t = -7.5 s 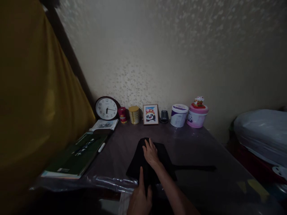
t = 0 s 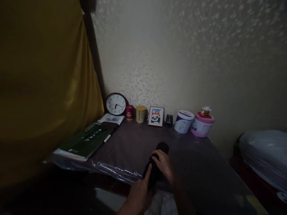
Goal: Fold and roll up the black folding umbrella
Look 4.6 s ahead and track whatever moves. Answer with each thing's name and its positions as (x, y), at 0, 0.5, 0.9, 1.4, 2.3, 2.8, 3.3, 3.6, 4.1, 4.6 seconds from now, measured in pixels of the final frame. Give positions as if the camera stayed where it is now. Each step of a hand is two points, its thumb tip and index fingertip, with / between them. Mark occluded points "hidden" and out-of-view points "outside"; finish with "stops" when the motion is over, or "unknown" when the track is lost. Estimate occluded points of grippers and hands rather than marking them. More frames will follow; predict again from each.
right hand: (154, 157)/(151, 155) (157, 153)/(154, 150) (152, 153)/(149, 151) (151, 158)/(148, 158) (159, 154)/(156, 153) (157, 158)/(154, 155) (171, 155)/(167, 154) (169, 158)/(165, 155) (169, 166)/(159, 163) (168, 166)/(157, 159)

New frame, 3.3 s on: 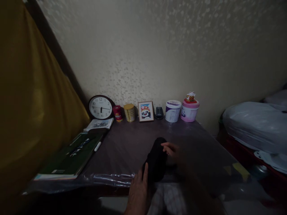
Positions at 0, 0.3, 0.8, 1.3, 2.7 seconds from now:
black folding umbrella: (156, 161) (155, 161) (156, 162) (156, 162) (148, 157)
left hand: (143, 186)/(146, 164) (147, 185)/(145, 163) (147, 189)/(144, 164) (146, 191)/(145, 164) (133, 185)/(130, 160)
right hand: (164, 147)/(161, 147) (163, 150)/(159, 148) (164, 158)/(154, 157) (164, 158)/(152, 155) (174, 151)/(171, 151)

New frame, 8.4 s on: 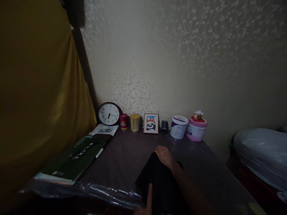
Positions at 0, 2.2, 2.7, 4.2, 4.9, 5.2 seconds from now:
black folding umbrella: (159, 178) (155, 175) stops
left hand: (148, 207)/(148, 187) (152, 209)/(148, 178) (149, 207)/(148, 177) (149, 205)/(143, 179) stops
right hand: (156, 152)/(153, 152) (146, 155)/(148, 149) (148, 166)/(145, 166) (170, 161)/(168, 159) (170, 160)/(168, 161) (157, 149)/(157, 150)

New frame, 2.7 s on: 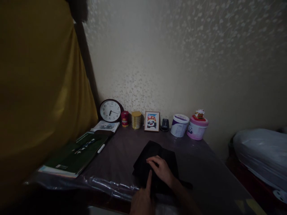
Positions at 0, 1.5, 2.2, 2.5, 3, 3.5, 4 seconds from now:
left hand: (150, 199)/(149, 172) (149, 198)/(144, 173) (150, 196)/(143, 173) (150, 195)/(143, 173) (148, 195)/(141, 175) (147, 197)/(148, 171) (147, 198)/(143, 171)
right hand: (150, 161)/(146, 162) (171, 157)/(169, 155) (171, 156)/(169, 157) (159, 146)/(158, 147) (149, 148)/(151, 145) (145, 149)/(147, 145) (147, 162)/(143, 160)

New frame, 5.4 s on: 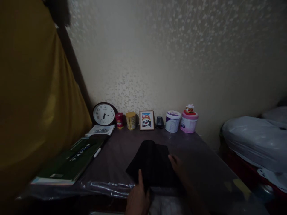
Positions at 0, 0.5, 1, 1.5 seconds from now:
black folding umbrella: (151, 164) (149, 164) (146, 164) (144, 163)
right hand: (169, 155)/(167, 157) (158, 147)/(157, 148) (140, 147)/(142, 143) (139, 148)/(138, 145)

